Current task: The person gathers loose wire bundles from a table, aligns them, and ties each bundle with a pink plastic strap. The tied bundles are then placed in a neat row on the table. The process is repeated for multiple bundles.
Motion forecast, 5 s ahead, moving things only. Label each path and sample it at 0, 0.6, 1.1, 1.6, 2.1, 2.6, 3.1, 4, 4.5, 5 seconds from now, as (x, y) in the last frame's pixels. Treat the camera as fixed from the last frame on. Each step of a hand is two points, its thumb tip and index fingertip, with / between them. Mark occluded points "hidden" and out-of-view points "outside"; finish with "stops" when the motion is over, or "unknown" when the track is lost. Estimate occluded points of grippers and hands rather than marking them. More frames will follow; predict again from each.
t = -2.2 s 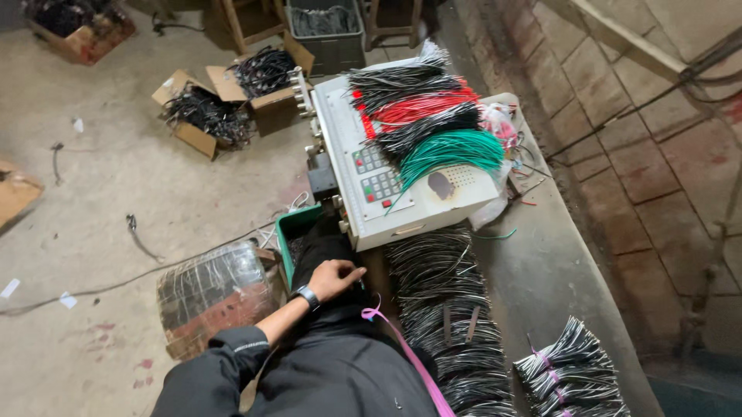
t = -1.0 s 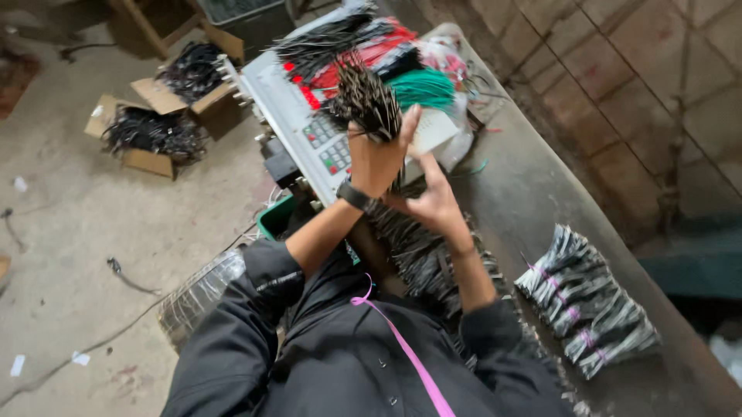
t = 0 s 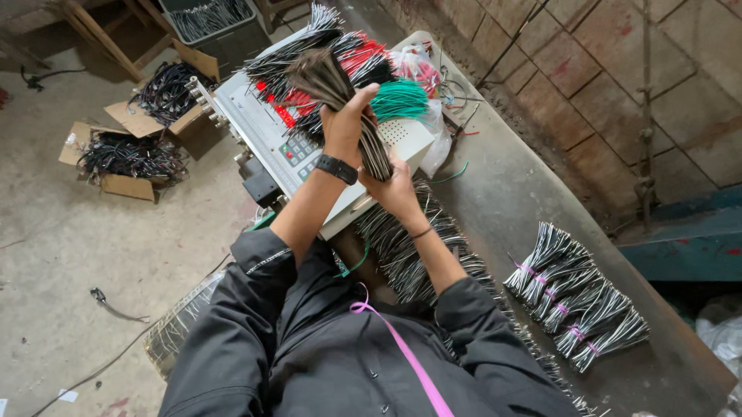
black wire bundle: (351, 116) (370, 112) (377, 110) (358, 134) (361, 122) (358, 118) (354, 126) (284, 193) (352, 233) (355, 131)
left hand: (377, 88)/(368, 99) (410, 103)/(387, 85) (418, 110)/(391, 97) (398, 138)/(392, 120) (404, 116)/(385, 124) (403, 131)/(382, 97) (402, 137)/(383, 113) (297, 162)/(299, 171) (390, 236)/(371, 243) (403, 132)/(396, 114)
right hand: (361, 170)/(365, 155) (360, 136)/(364, 120) (363, 122)/(369, 99) (357, 187)/(357, 171) (366, 184)/(365, 163) (359, 135)/(366, 122) (355, 150)/(358, 129) (424, 242)/(416, 242) (362, 300)/(358, 288) (366, 143)/(371, 132)

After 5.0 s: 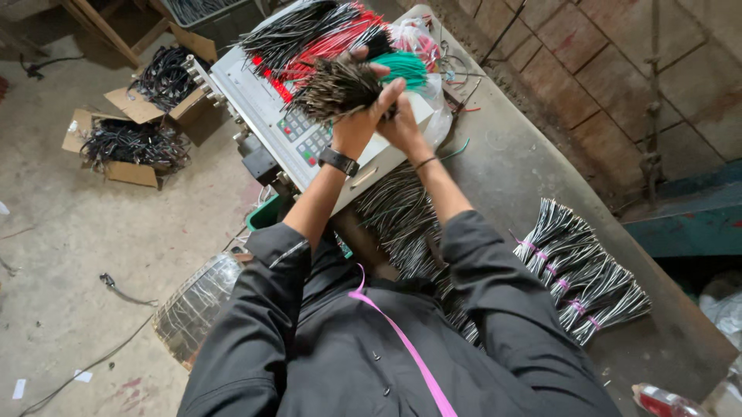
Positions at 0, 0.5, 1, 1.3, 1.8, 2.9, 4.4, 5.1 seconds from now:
black wire bundle: (351, 95) (340, 105) (316, 236) (276, 325) (294, 324) (335, 275) (413, 241) (414, 264)
long pink plastic strap: (410, 349) (410, 349) (410, 349) (410, 349) (438, 358) (353, 311) (423, 233) (410, 273)
left hand: (399, 93)/(391, 73) (386, 89)/(378, 101) (304, 217)/(303, 208) (273, 273)/(281, 276) (321, 335)/(317, 335) (337, 290)/(342, 270) (436, 259)/(422, 263) (451, 244)/(424, 240)
right hand: (364, 109)/(368, 98) (355, 134)/(351, 107) (337, 273)/(326, 271) (316, 298)/(305, 288) (380, 353)/(339, 354) (371, 283)/(364, 278) (422, 271)/(412, 269) (420, 256)/(413, 254)

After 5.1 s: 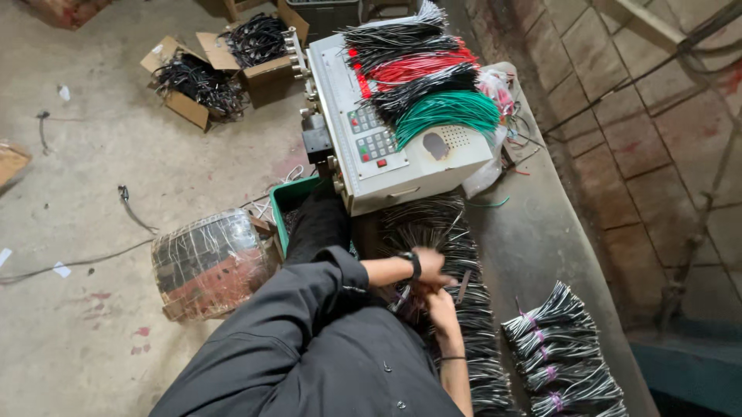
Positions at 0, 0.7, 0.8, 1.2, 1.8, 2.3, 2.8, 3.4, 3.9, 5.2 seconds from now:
black wire bundle: (415, 292) (415, 277) (412, 276) (410, 274) (413, 279) (416, 276) (418, 275) (413, 279) (414, 277) (440, 266)
long pink plastic strap: (408, 299) (429, 292) (428, 291) (422, 292) (417, 290) (427, 302) (419, 280) (411, 286) (414, 272) (424, 282)
left hand: (458, 287)/(432, 274) (439, 294)/(429, 301) (438, 295)/(426, 296) (425, 287)/(418, 284) (405, 264)/(405, 263) (419, 299)/(421, 295) (413, 283)/(412, 277) (398, 281)/(393, 278) (432, 241)/(439, 257) (441, 314)/(424, 331)
right hand: (424, 286)/(417, 283) (438, 288)/(438, 287) (434, 285)/(433, 280) (421, 298)/(424, 284) (431, 313)/(432, 316) (432, 290)/(425, 285) (416, 285)/(419, 280) (418, 291)/(420, 290) (398, 278)/(404, 267) (436, 241)/(428, 251)

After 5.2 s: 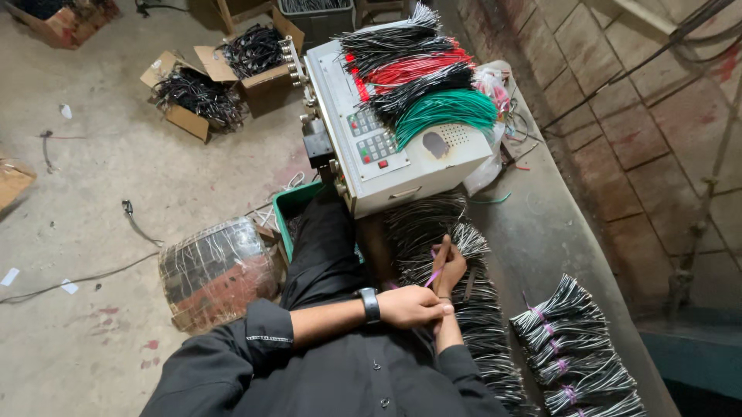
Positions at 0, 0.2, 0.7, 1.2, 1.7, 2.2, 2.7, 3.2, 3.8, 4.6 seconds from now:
black wire bundle: (446, 261) (450, 260) (446, 250) (435, 257) (430, 262) (429, 257) (429, 257) (429, 257) (429, 257) (429, 263)
long pink plastic strap: (431, 279) (426, 280) (418, 275) (389, 271) (391, 270) (405, 279) (394, 273) (392, 283) (440, 290) outside
thin metal cutting blade: (470, 287) (470, 287) (470, 287) (470, 287) (470, 287) (467, 281) (447, 278) (414, 279) (467, 279) (459, 292)
left hand: (451, 308)/(434, 326) (447, 309)/(430, 329) (412, 287)/(396, 315) (353, 254)/(357, 275) (358, 254)/(361, 273) (399, 286)/(393, 293) (396, 272)/(396, 285) (396, 285)/(390, 288) (430, 278)/(439, 276) (458, 375)/(478, 372)
right hand: (441, 237)/(434, 249) (436, 240)/(437, 253) (428, 250)/(440, 234) (424, 266)/(441, 265) (431, 274)/(441, 270) (456, 284)/(470, 281) (447, 285)/(448, 281) (428, 280)/(425, 280) (469, 282)/(472, 281) (417, 271)/(434, 275)

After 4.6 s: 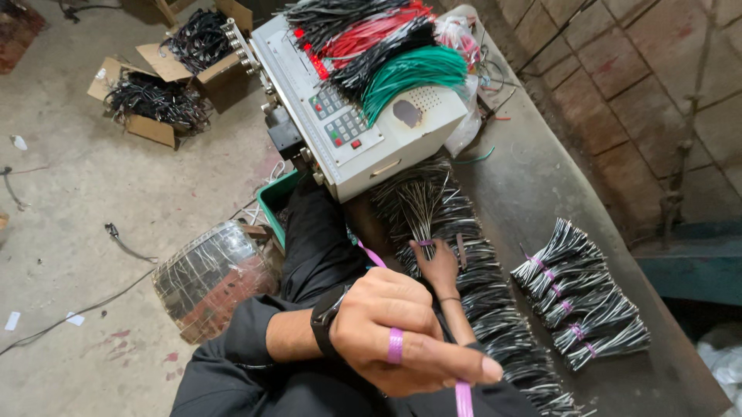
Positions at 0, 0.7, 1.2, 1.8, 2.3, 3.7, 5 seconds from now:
black wire bundle: (423, 234) (495, 215) (542, 244) (536, 237) stops
black wire bundle: hidden outside outside outside outside outside (433, 61)
long pink plastic strap: (461, 394) (423, 330) stops
left hand: (464, 370)/(484, 369) (336, 217)/(357, 240) (331, 235)/(333, 241) (334, 235)/(333, 245) (331, 243)/(330, 252) (326, 236)/(329, 245) (468, 76)/(449, 73)
right hand: (413, 244)/(431, 244) (483, 234)/(490, 235) (531, 269)/(542, 279) outside outside (524, 411)/outside (402, 121)/(421, 89)

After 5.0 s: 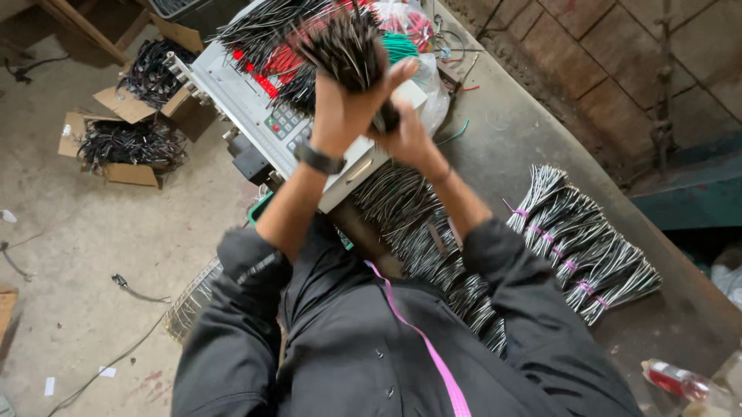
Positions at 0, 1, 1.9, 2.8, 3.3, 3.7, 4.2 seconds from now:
black wire bundle: (357, 75) (354, 109) (338, 179) (358, 194) (350, 97) (351, 66) (336, 79)
left hand: (407, 75)/(388, 74) (383, 79)/(369, 88) (356, 145)/(364, 159) (382, 167)/(374, 170) (393, 86)/(377, 79) (402, 94)/(386, 64) (366, 55)/(359, 65)
right hand: (357, 129)/(368, 92) (364, 183)/(363, 181) (497, 194)/(484, 204) (369, 265)/(367, 249) (356, 158)/(360, 144) (341, 114)/(346, 85) (343, 149)/(348, 144)

